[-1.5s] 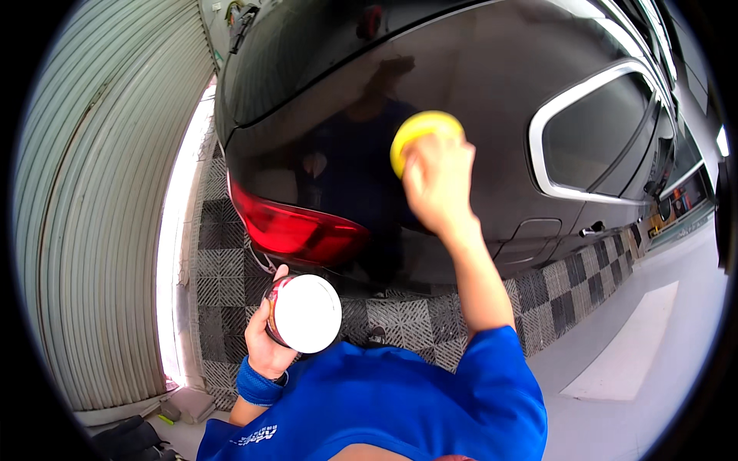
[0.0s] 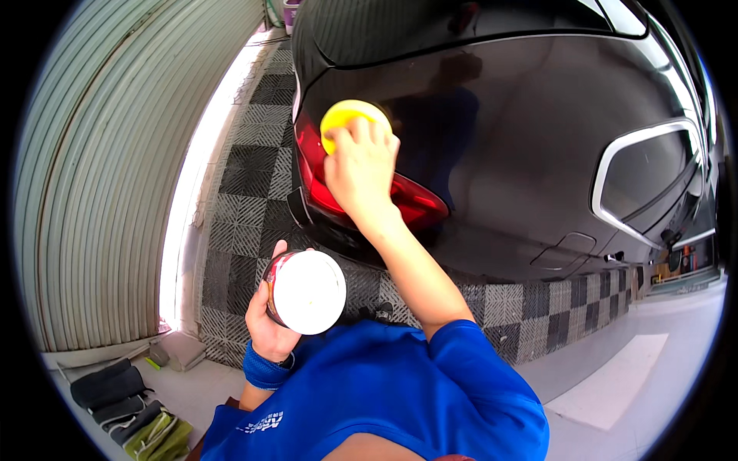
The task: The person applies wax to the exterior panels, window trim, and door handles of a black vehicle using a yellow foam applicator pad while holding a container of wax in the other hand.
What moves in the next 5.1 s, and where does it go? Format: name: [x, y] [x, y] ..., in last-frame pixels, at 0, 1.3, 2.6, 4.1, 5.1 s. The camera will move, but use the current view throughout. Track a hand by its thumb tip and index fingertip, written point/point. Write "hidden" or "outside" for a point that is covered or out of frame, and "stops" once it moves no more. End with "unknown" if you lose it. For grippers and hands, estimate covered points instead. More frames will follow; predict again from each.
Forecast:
yellow foam applicator pad: [354, 128] [422, 166] [524, 207] [585, 230] [600, 241]
round tin of white wax: [307, 292] [331, 293] [365, 297] [460, 307] [461, 290]
left hand: [261, 274]/[284, 240] [289, 269]/[316, 236] [333, 272]/[360, 240] [450, 284]/[460, 256] [455, 259]/[465, 237]
right hand: [342, 151]/[338, 133] [399, 173]/[402, 163] [515, 198]/[510, 203] [578, 221]/[572, 225] [610, 234]/[604, 230]

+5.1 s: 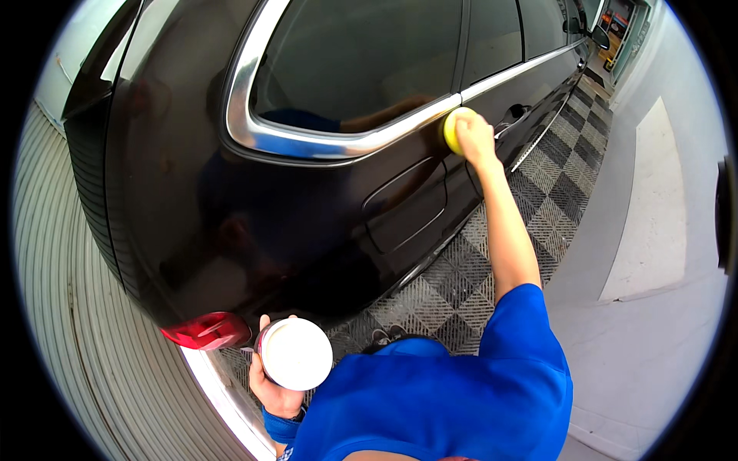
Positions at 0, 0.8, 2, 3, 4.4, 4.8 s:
yellow foam applicator pad: [460, 130] [449, 162] [468, 205] [446, 225] [413, 191] [368, 212]
round tin of white wax: [295, 353] hidden [385, 351] [387, 353] hidden [329, 366]
right hand: [461, 112]/[455, 114] [447, 168]/[442, 168] [467, 203]/[468, 199] [444, 215]/[444, 216] [401, 192]/[405, 196] [361, 223]/[362, 221]

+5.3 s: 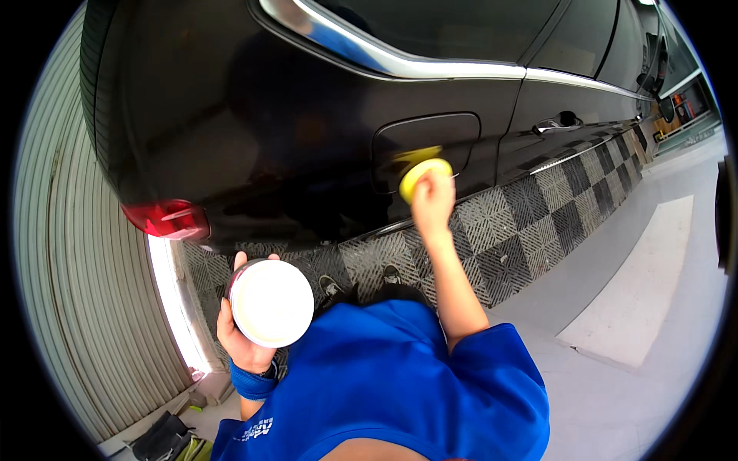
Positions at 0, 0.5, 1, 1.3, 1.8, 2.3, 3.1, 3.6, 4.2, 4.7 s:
yellow foam applicator pad: [424, 180] [390, 189] [375, 174] [341, 185] [256, 180] [245, 188] [256, 212] [298, 199] [375, 180] [340, 210]
round tin of white wax: [271, 302] [282, 315] [200, 313] [178, 308] [178, 315] [172, 318] [174, 314] [175, 312] [187, 306] [183, 314]
left hand: [221, 293]/[242, 251] [228, 309]/[246, 266] [163, 306]/[182, 269] [145, 299]/[165, 267] [146, 307]/[164, 275] [142, 311]/[157, 279] unknown
right hand: [418, 180]/[417, 179] [390, 198]/[389, 191] [368, 173]/[367, 163] [334, 178]/[332, 173] [256, 188]/[252, 186] [237, 195]/[233, 195] [244, 219]/[244, 212] [284, 203]/[282, 200] [363, 184]/[363, 180] [327, 216]/[331, 211]

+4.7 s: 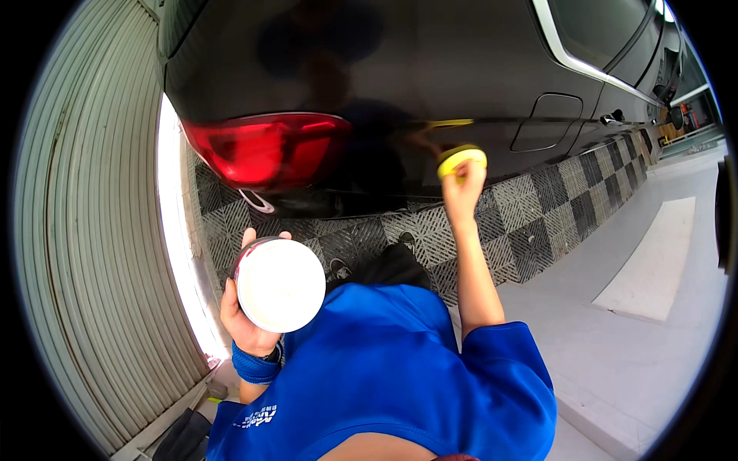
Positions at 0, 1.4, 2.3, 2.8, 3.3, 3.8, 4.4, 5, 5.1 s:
yellow foam applicator pad: [462, 164] [399, 177] [457, 175] [465, 192] [518, 164] [552, 168] [554, 167] [542, 169] [531, 174]
round tin of white wax: [280, 285] [249, 284] [293, 281] [339, 284] [455, 265] [519, 241] [522, 238] stops
left hand: [225, 272]/[249, 226] [201, 278]/[220, 237] [244, 263]/[273, 215] [294, 263]/[318, 204] [450, 230]/[440, 175] [531, 199]/[505, 159] unknown
right hand: [446, 169]/[453, 164] [380, 195]/[385, 181] [439, 182]/[445, 177] [457, 189]/[465, 187] [508, 173]/[516, 168] [543, 165]/[548, 163] [553, 166]/[555, 163] [538, 170]/[541, 168] [533, 172]/[535, 173]

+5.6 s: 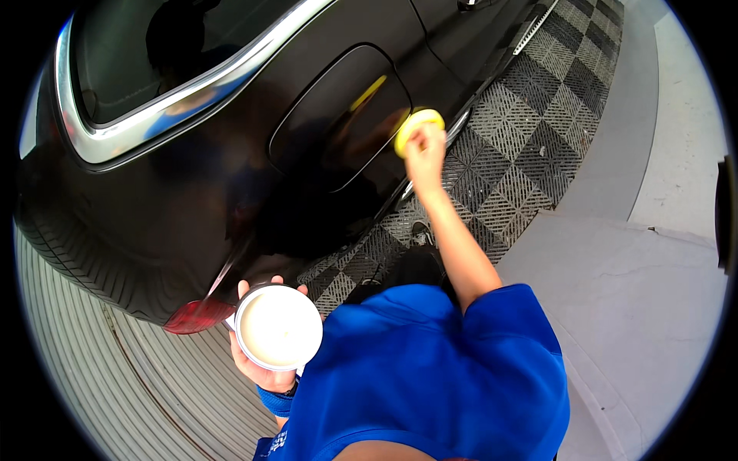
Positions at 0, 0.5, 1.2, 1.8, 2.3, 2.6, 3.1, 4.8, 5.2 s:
yellow foam applicator pad: [419, 133] [419, 168] [399, 195] [370, 226] [372, 174] [423, 97] outside outside outside
round tin of white wax: [279, 327] [278, 329] [269, 347] [267, 359] [287, 335] [325, 298] [385, 207] [545, 7] outside
left hand: [227, 323]/[243, 276] [228, 327]/[243, 279] [228, 343]/[239, 303] [230, 355]/[239, 319] [242, 330]/[256, 290] [263, 292]/[292, 234] [315, 190]/[360, 135] outside outside
right hand: [408, 144]/[411, 144] [415, 164]/[417, 167] [391, 196]/[392, 199] [368, 224]/[369, 226] [357, 176]/[366, 180] [411, 89]/[421, 94] outside outside outside

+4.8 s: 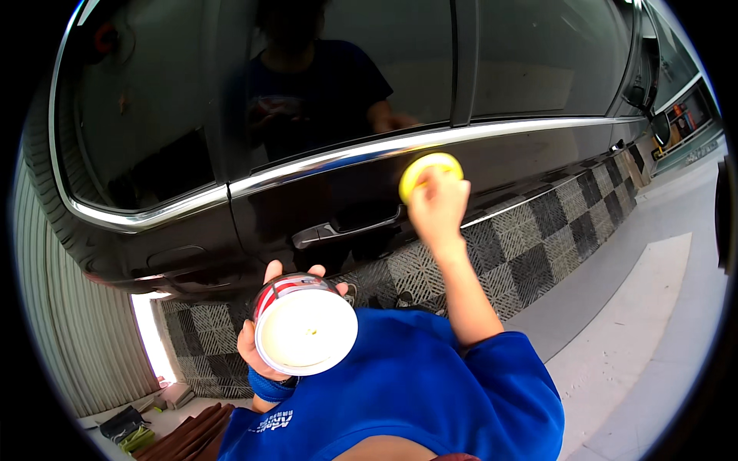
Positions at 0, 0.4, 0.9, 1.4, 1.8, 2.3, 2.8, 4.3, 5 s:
yellow foam applicator pad: [430, 180] [443, 163] [490, 164] [486, 169] [515, 165] [522, 148] [553, 150] [584, 141] [587, 138]
round tin of white wax: [306, 327] [325, 311] [351, 302] [411, 297] [462, 288] [516, 221] [551, 191] [582, 187] [591, 184]
left hand: [239, 317]/[280, 250] [257, 303]/[301, 239] [283, 290]/[325, 224] [356, 289]/[381, 222] [416, 277]/[438, 214] [487, 196]/[494, 158] [532, 166]/[525, 134] [580, 164]/[556, 136] [591, 162]/[570, 137]
right hand: [403, 179]/[404, 176] [433, 175]/[434, 177] [487, 153]/[485, 166] [477, 167]/[481, 178] [510, 156]/[509, 164] [515, 149]/[515, 153] [547, 148]/[547, 154] [580, 139]/[580, 142] [583, 138]/[584, 141]

